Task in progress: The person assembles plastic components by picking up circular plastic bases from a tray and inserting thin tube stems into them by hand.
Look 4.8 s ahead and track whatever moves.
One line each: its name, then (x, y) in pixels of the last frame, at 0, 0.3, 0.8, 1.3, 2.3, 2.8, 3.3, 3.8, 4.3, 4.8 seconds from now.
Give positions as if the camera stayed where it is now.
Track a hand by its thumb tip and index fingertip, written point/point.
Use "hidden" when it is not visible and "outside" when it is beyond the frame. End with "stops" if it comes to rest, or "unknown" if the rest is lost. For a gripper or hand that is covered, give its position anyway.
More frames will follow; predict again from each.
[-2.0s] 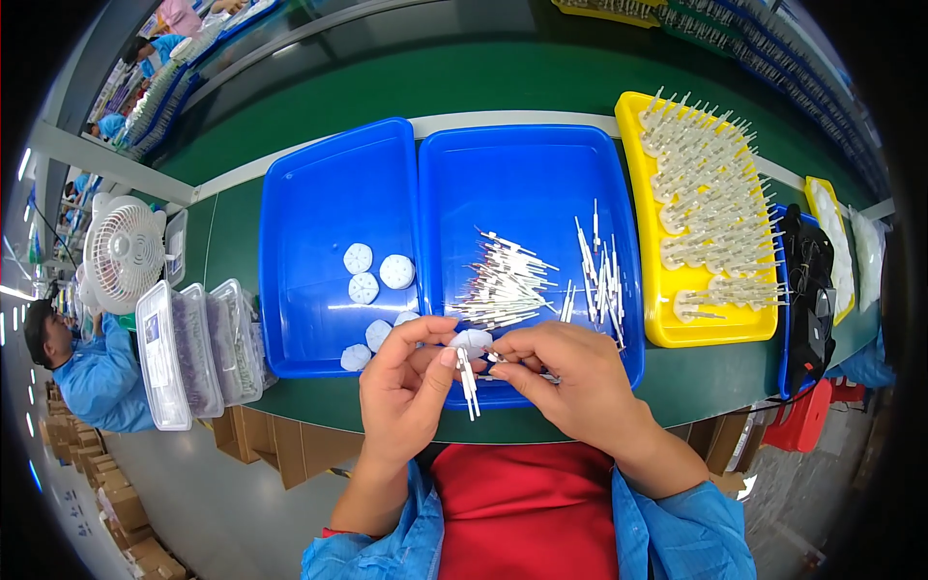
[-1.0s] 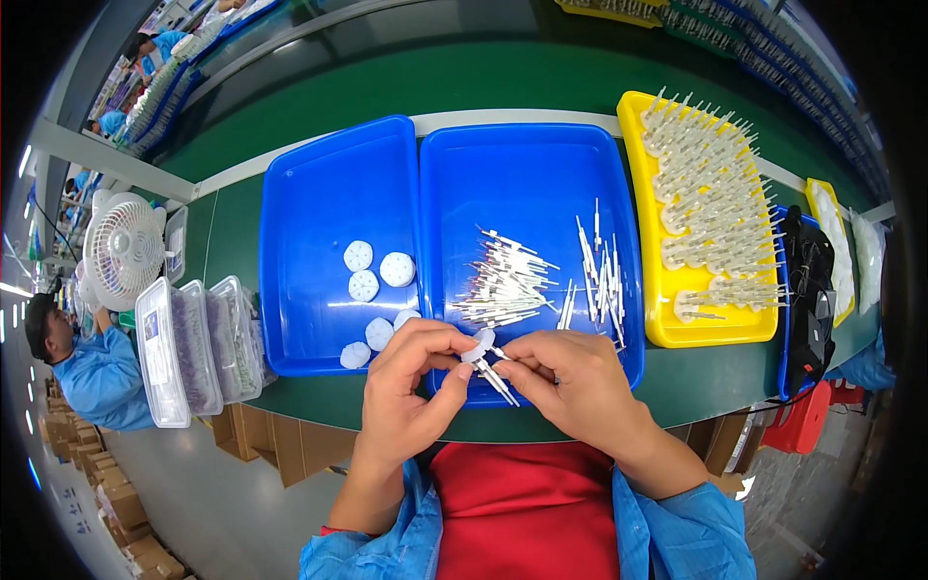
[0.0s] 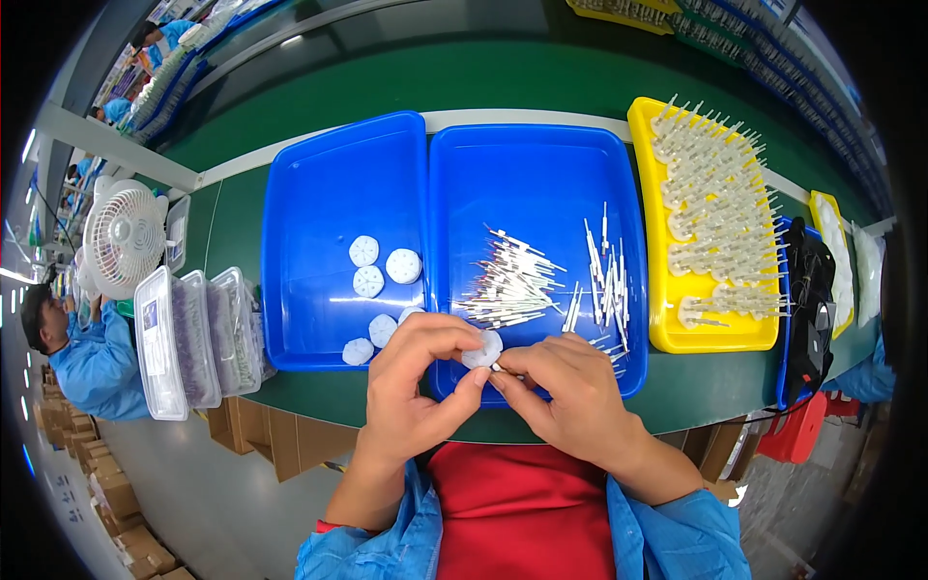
round white plastic base with stems: (483, 349) (484, 351) (481, 354) (482, 353) (485, 353) (480, 341) (460, 337) (474, 336) (471, 337) (478, 346)
thin white tube stem: (500, 370) (498, 370) (496, 372) (497, 374) (498, 375) (493, 384) (461, 381) (491, 380) (496, 371) (502, 381)
left hand: (478, 364)/(469, 334) (479, 371)/(486, 344) (478, 376)/(471, 349) (480, 377)/(475, 347) (483, 379)/(470, 360) (468, 356)/(476, 329) (437, 337)/(437, 308) (456, 350)/(457, 321) (455, 357)/(458, 331) (472, 365)/(469, 342)
right hand: (496, 383)/(504, 366) (496, 383)/(502, 367) (494, 386)/(500, 370) (493, 388)/(500, 370) (495, 388)/(502, 371) (497, 383)/(505, 362) (507, 365)/(516, 353) (515, 368)/(518, 360) (515, 369)/(514, 362) (508, 372)/(511, 363)

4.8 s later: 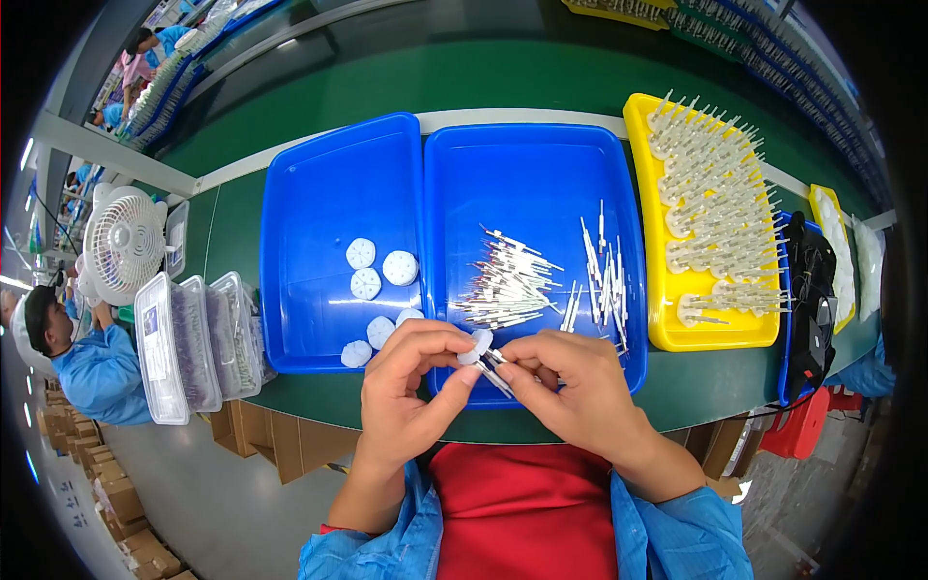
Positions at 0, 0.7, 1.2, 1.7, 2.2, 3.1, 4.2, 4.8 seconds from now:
thin white tube stem: (502, 360) (500, 363) (495, 369) (495, 365) (509, 380) (501, 376) hidden hidden
thin white tube stem: hidden hidden hidden (551, 358) (517, 349) (513, 362) (508, 359) (505, 360)
left hand: (470, 366)/(467, 343) (480, 366)/(471, 352) (476, 372)/(473, 341) (458, 356)/(453, 338) (462, 351)/(458, 321) (467, 363)/(471, 337) (486, 365)/(479, 341) (481, 361)/(476, 347)
right hand: (506, 372)/(508, 364) (500, 377)/(508, 371) (495, 379)/(498, 363) (561, 366)/(562, 346) (522, 360)/(529, 349) (518, 373)/(523, 363) (513, 372)/(523, 363) (510, 373)/(516, 367)

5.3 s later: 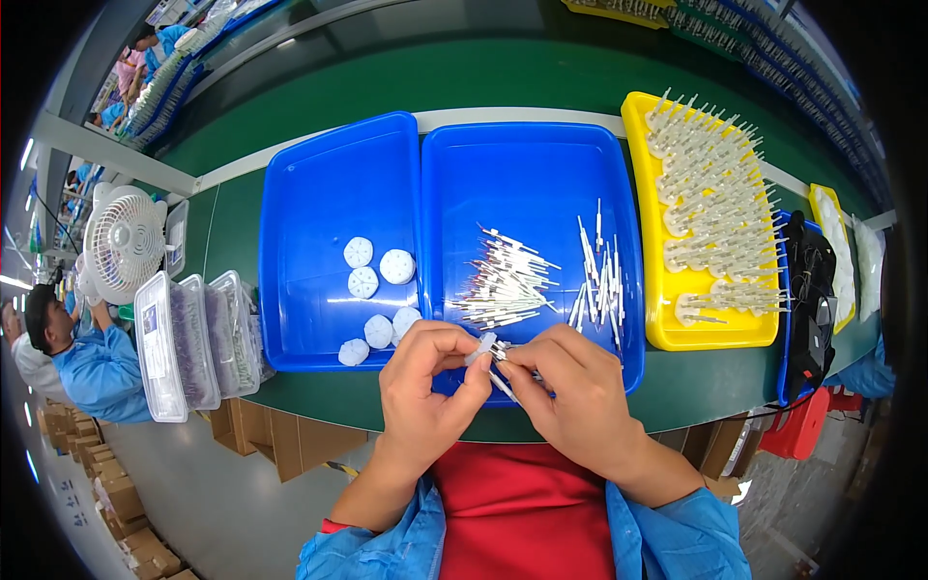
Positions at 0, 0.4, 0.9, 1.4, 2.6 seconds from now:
round white plastic base with stems: (483, 348) (485, 350) (486, 349) (488, 353) (679, 313)
left hand: (483, 358)/(471, 345) (480, 363)/(472, 349) (485, 373)/(484, 348) (485, 376)/(477, 353) (385, 334)/(379, 314)
right hand: (510, 371)/(515, 361) (508, 371)/(513, 364) (506, 377)/(510, 362) (504, 381)/(509, 365) (671, 345)/(687, 311)

